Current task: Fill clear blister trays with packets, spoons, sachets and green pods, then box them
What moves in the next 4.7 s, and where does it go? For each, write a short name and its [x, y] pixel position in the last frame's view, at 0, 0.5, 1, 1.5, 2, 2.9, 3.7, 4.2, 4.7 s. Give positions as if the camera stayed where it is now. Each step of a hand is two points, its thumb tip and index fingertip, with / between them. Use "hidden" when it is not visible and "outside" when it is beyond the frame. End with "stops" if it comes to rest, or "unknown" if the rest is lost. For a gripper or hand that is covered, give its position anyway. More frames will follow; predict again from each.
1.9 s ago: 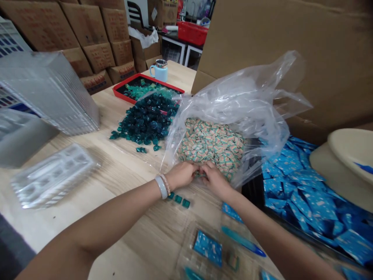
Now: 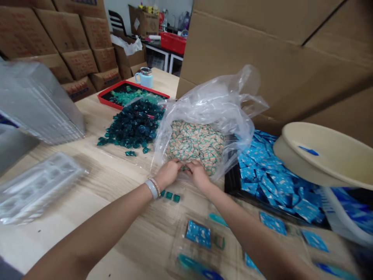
small beige and green sachet: [181, 166] [189, 163] [302, 270] hidden hidden outside hidden hidden hidden
small beige and green sachet: [186, 166] [203, 165] outside outside outside outside hidden hidden hidden
left hand: [181, 168]/[185, 169] [191, 166]/[188, 164] outside/[299, 272] outside unknown
right hand: [188, 170]/[185, 169] [202, 169]/[201, 168] outside outside outside outside [199, 147]/[198, 142] [194, 164]/[192, 164] [188, 160]/[185, 161]

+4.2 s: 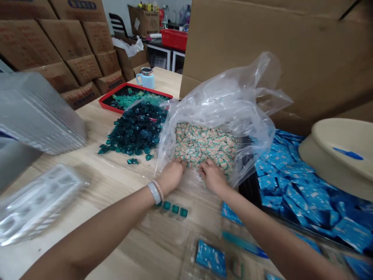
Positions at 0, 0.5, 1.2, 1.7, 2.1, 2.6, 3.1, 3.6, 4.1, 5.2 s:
right hand: [201, 172]/[199, 171] [195, 167]/[192, 168] [194, 175]/[190, 175] [208, 170]/[207, 170] [207, 172]/[205, 172] [209, 183]/[205, 179] [207, 184]/[202, 182] [211, 178]/[208, 178] [204, 181]/[197, 175] [210, 169]/[204, 167]

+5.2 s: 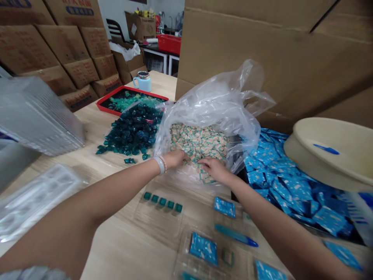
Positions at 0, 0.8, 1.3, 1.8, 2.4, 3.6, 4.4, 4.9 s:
small beige and green sachet: hidden hidden hidden hidden [189, 166] outside outside outside
small beige and green sachet: hidden hidden hidden hidden [184, 167] [266, 203] outside outside
left hand: [181, 162]/[187, 163] [182, 164]/[185, 166] [184, 166]/[187, 168] [185, 166]/[189, 168] [185, 171]/[190, 172] [267, 204]/[272, 206] outside outside
right hand: [204, 166]/[198, 164] [197, 178]/[192, 176] [196, 178]/[191, 178] [196, 177]/[191, 176] [190, 174]/[187, 175] outside outside outside

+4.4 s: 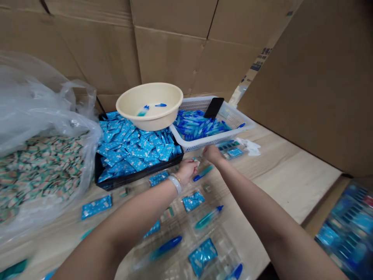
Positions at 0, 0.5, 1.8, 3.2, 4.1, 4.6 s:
small beige and green sachet: [196, 164] [203, 158] stops
small beige and green sachet: [196, 163] [194, 160] [232, 257] [222, 245] [204, 259] [192, 268]
left hand: [200, 163]/[198, 163] [199, 163]/[196, 162] [215, 255]/[219, 242] outside/[229, 255] outside outside/[3, 230]
right hand: [204, 155]/[203, 154] [205, 155]/[202, 156] [231, 238]/[232, 237] [230, 240]/[227, 245] [26, 214]/[32, 215] outside

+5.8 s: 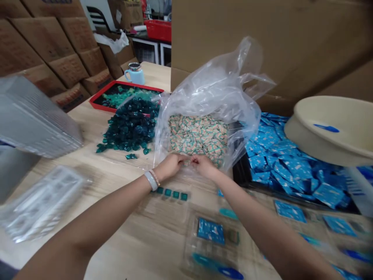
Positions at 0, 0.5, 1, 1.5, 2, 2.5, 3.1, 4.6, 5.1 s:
small beige and green sachet: hidden hidden hidden hidden hidden hidden [192, 157] [193, 164] [190, 164]
left hand: [183, 162]/[191, 163] [184, 163]/[187, 163] [187, 162]/[192, 157] [193, 152]/[194, 156] [192, 160]/[195, 163] [189, 161]/[190, 158] [187, 156]/[189, 159] [190, 167]/[193, 168] [186, 166]/[190, 165]
right hand: [192, 164]/[188, 165] [189, 167]/[186, 164] [193, 165]/[187, 163] [197, 155]/[197, 156] [197, 162]/[192, 158] [202, 166]/[195, 164] [199, 163]/[194, 161] [196, 168]/[191, 164] [194, 167]/[190, 164]

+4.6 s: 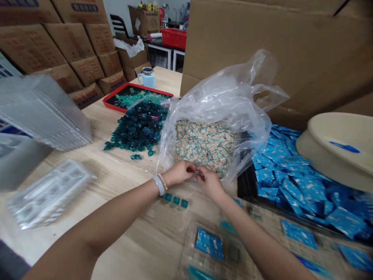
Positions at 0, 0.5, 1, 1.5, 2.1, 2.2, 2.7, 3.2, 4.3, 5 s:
small beige and green sachet: [196, 171] [194, 170] [197, 172] [198, 172] [198, 168] [197, 169] [197, 168] [206, 163] outside outside
left hand: [194, 174]/[197, 175] [189, 172]/[194, 171] [195, 170]/[197, 170] [193, 172]/[200, 171] [196, 174]/[203, 168] [199, 174]/[204, 168] [198, 170]/[205, 163] [206, 165]/[206, 165] outside outside
right hand: [200, 176]/[194, 171] [197, 174]/[194, 170] [198, 175]/[195, 171] [199, 175]/[196, 171] [198, 171]/[200, 169] [197, 169]/[202, 168] [198, 166]/[202, 167] [206, 163]/[207, 159] outside outside

